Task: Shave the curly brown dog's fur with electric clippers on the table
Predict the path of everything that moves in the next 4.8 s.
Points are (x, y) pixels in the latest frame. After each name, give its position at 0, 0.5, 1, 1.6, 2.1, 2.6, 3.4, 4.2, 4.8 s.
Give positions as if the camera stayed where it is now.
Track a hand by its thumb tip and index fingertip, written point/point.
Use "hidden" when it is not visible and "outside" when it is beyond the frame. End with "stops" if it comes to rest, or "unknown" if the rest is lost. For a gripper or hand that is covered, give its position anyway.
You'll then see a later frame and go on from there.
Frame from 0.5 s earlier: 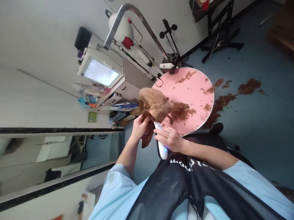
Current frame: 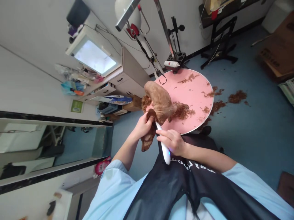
white and black electric clippers: (164, 145) (164, 143) (160, 151) (159, 152) (159, 149) (169, 130) (161, 136) (164, 132) (157, 140)
left hand: (153, 116)/(153, 118) (154, 116)/(155, 117) (153, 119)/(154, 124) (153, 121)/(154, 125) (154, 122)/(157, 125) (144, 125)/(146, 131) (143, 132)/(148, 137) (144, 122)/(144, 128) (147, 119)/(149, 123)
right hand: (161, 139)/(156, 139) (162, 139)/(157, 138) (160, 143)/(154, 143) (158, 146)/(153, 146) (156, 146)/(154, 146) (162, 134)/(161, 126) (157, 144)/(156, 135) (158, 137)/(160, 130) (151, 141)/(156, 136)

